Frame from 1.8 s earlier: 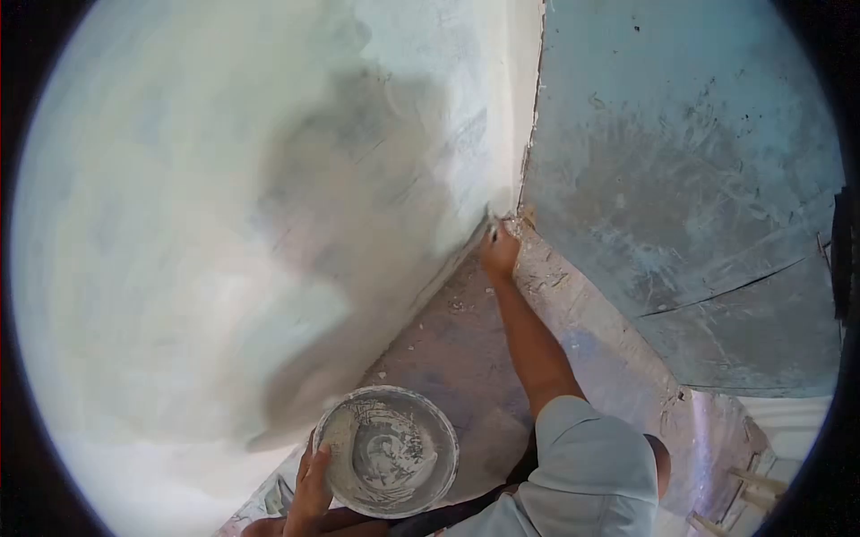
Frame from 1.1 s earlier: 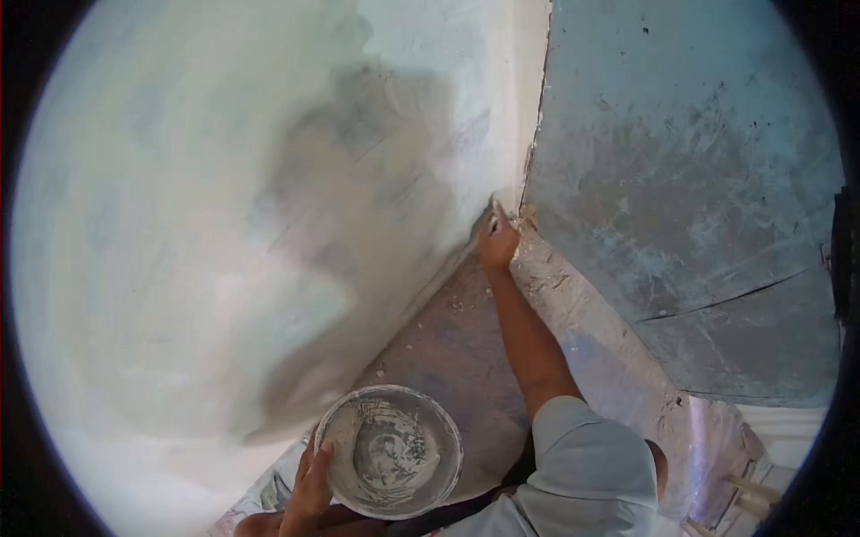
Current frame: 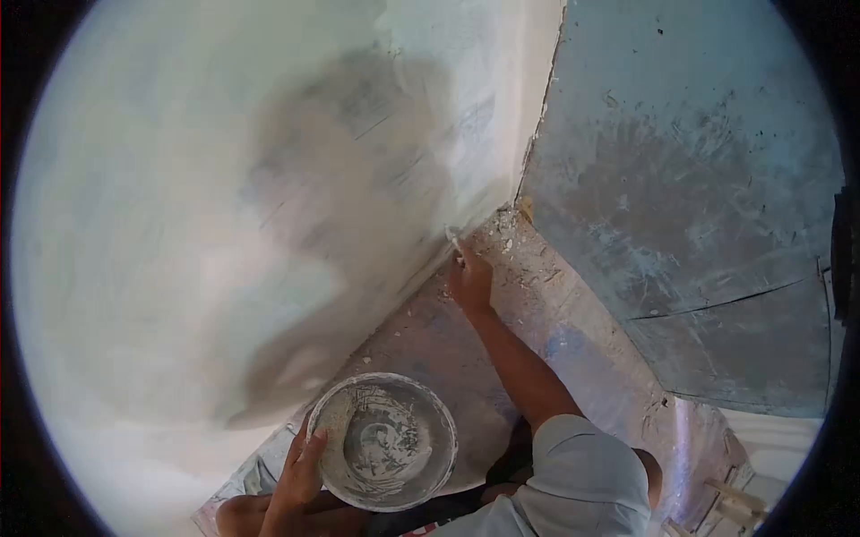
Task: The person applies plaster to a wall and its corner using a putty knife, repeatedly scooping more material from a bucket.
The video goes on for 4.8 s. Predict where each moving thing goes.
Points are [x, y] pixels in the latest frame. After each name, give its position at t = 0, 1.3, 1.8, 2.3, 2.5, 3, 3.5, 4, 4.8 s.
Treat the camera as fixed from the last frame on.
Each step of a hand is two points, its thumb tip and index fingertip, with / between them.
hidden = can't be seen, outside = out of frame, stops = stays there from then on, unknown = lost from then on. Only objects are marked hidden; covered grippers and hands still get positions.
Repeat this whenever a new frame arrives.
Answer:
plaster-coated putty knife: [456, 243] [517, 182] [505, 184] [510, 189] [479, 203] [516, 211] [510, 204] [495, 208] [516, 207]
right hand: [460, 253]/[466, 234] [511, 193]/[518, 183] [497, 195]/[507, 177] [501, 199]/[512, 183] [471, 211]/[486, 192] [507, 216]/[512, 208] [503, 209]/[514, 198] [489, 213]/[502, 197] [512, 211]/[518, 203]

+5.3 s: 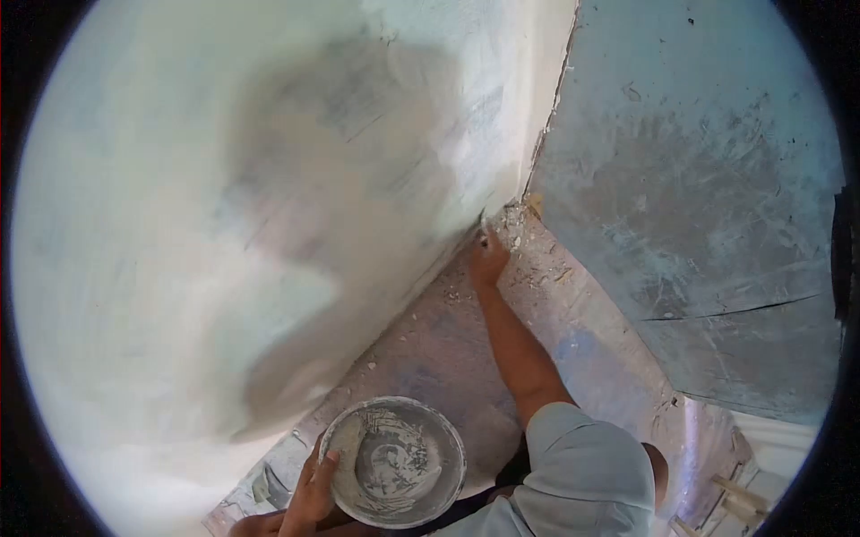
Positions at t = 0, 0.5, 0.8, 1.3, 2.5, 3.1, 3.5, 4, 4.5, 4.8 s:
plaster-coated putty knife: [485, 228] [511, 222] [511, 210] [478, 265] [509, 198] [520, 187] [451, 255] [456, 231] [500, 188] [459, 249]
right hand: [478, 235]/[486, 220] [506, 231]/[511, 226] [505, 215]/[509, 215] [473, 275]/[478, 268] [504, 206]/[514, 193] [514, 198]/[522, 184] [449, 265]/[454, 248] [449, 246]/[461, 226] [491, 199]/[506, 179] [454, 259]/[462, 243]

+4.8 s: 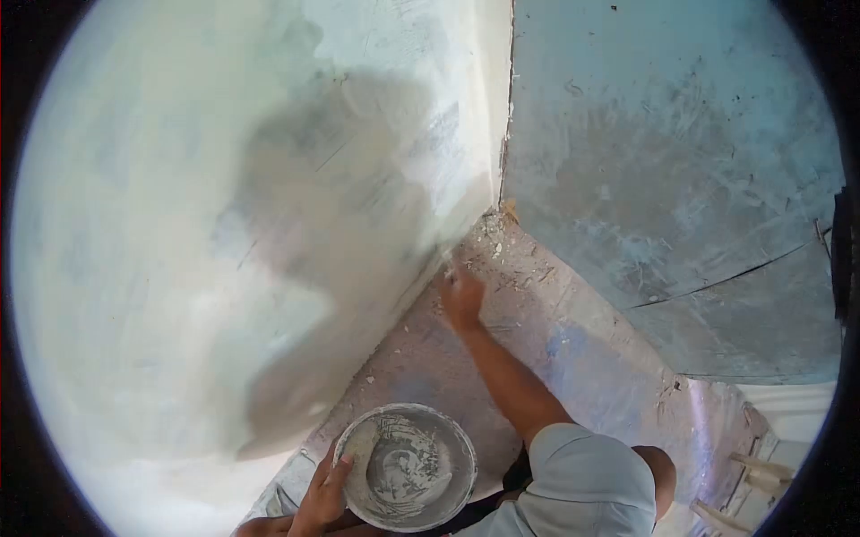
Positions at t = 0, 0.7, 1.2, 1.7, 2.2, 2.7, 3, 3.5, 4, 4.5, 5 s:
plaster-coated putty knife: [447, 262] [440, 276] [453, 253] [491, 198] [490, 222] [458, 256] [490, 211] [481, 245] [447, 265] [457, 241] [480, 226]
right hand: [444, 272]/[450, 256] [437, 289]/[442, 277] [446, 265]/[454, 252] [485, 206]/[492, 193] [483, 228]/[488, 221] [457, 272]/[462, 255] [483, 219]/[490, 210] [478, 254]/[482, 244] [448, 278]/[450, 268] [454, 251]/[458, 235] [473, 231]/[478, 219]

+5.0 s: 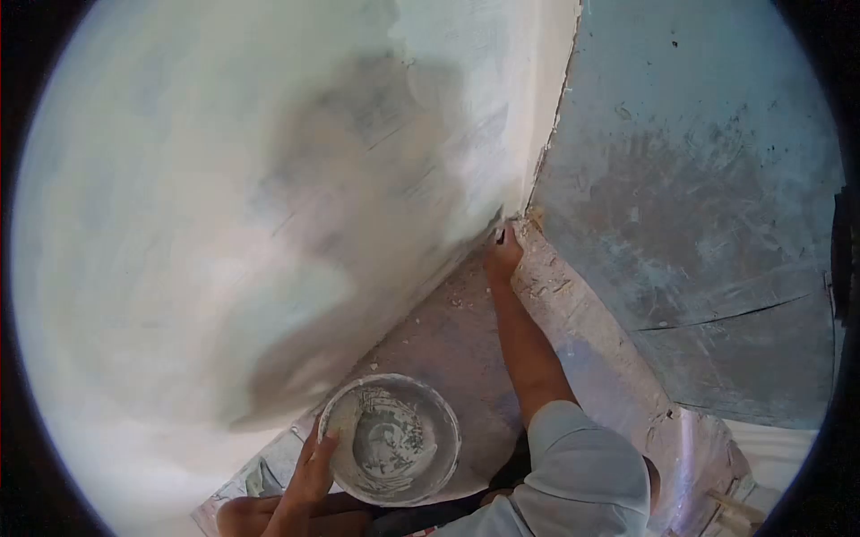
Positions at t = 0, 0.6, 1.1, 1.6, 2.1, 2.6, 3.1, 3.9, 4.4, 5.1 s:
round gray plaster bucket: [390, 440] [423, 387] [447, 313] [452, 320] [451, 331] [445, 313] [433, 307] [444, 297] [431, 299] [349, 345]
plaster-coated putty knife: [501, 226] [531, 209] [445, 280] [427, 283] [411, 368] [413, 297] [419, 300] [472, 228] [400, 303] [522, 180]
left hand: [332, 432]/[337, 410] [346, 416]/[368, 389] [346, 297]/[402, 281] [350, 289]/[392, 277] [342, 294]/[400, 272] [338, 282]/[389, 260] [335, 282]/[388, 263] [348, 276]/[392, 260] [332, 267]/[384, 257] [259, 307]/[303, 300]
right hand: [495, 229]/[500, 218] [532, 216]/[528, 221] [461, 311]/[486, 281] [434, 312]/[432, 274] [426, 389]/[414, 359] [424, 331]/[417, 302] [433, 330]/[423, 304] [479, 256]/[483, 236] [410, 327]/[410, 305] [526, 183]/[525, 178]

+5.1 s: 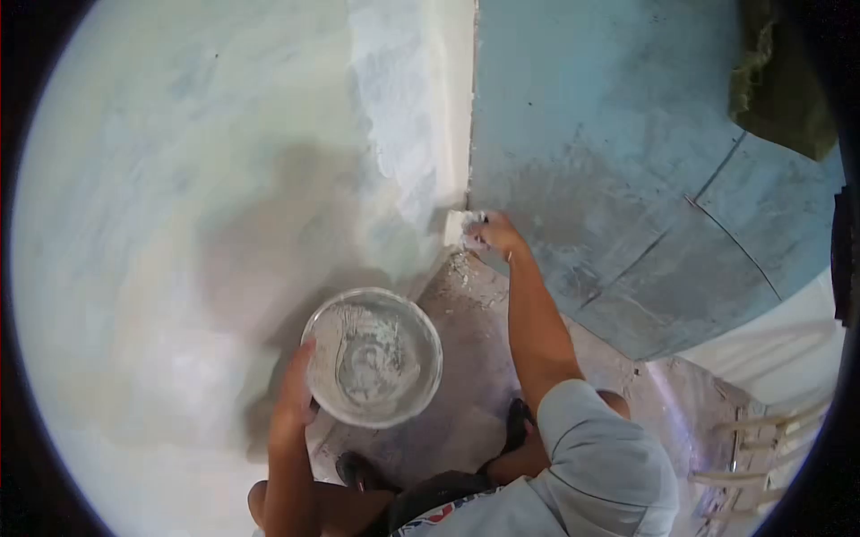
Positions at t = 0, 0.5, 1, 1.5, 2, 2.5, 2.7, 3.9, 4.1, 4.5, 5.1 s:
round gray plaster bucket: [371, 357] [373, 385] stops
plaster-coated putty knife: [465, 228] [457, 211] [453, 246] [453, 217] [462, 206] [446, 218] [438, 242] [449, 218] [461, 206] [433, 225] [457, 209]
left hand: [304, 340]/[329, 333] [313, 369]/[337, 366] [311, 375]/[333, 371] [310, 377]/[331, 376] [313, 376]/[332, 376] [317, 378]/[331, 371] [316, 377]/[331, 373] [320, 374]/[331, 365] [320, 376]/[332, 367] [321, 378]/[332, 368] [323, 373]/[332, 359]
right hand: [468, 230]/[467, 227] [454, 222]/[460, 216] [445, 254]/[449, 245] [448, 223]/[455, 211] [458, 215]/[464, 204] [441, 221]/[449, 208] [438, 241]/[441, 230] [446, 223]/[450, 214] [459, 215]/[463, 213] [427, 229]/[434, 219] [454, 214]/[459, 218]

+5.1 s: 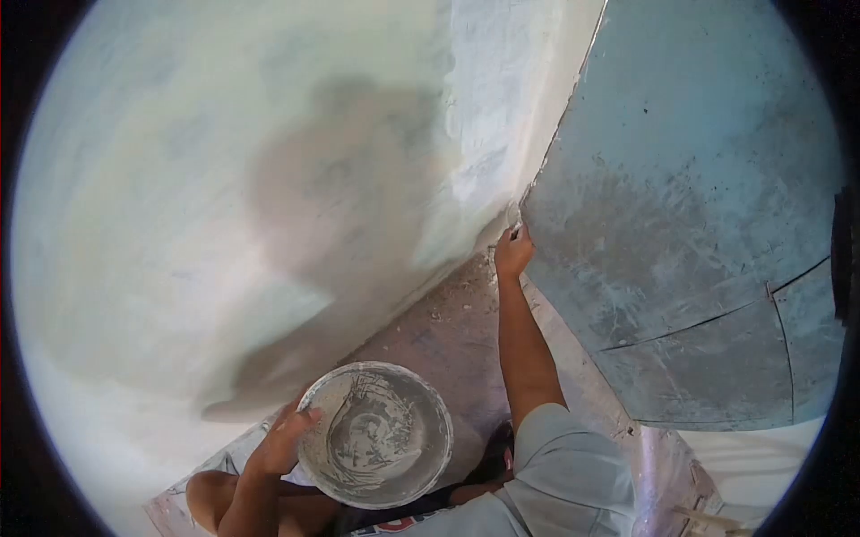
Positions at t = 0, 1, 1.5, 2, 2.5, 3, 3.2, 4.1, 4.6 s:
plaster-coated putty knife: [515, 220] [465, 247] [514, 222] [495, 246] [508, 240] [521, 215] [500, 211] [468, 247] [473, 232]
right hand: [510, 226]/[514, 231] [455, 256]/[468, 240] [509, 225]/[515, 223] [497, 252]/[502, 247] [513, 246]/[514, 242] [514, 223]/[522, 226] [489, 221]/[499, 216] [464, 253]/[468, 238] [472, 239]/[476, 226]

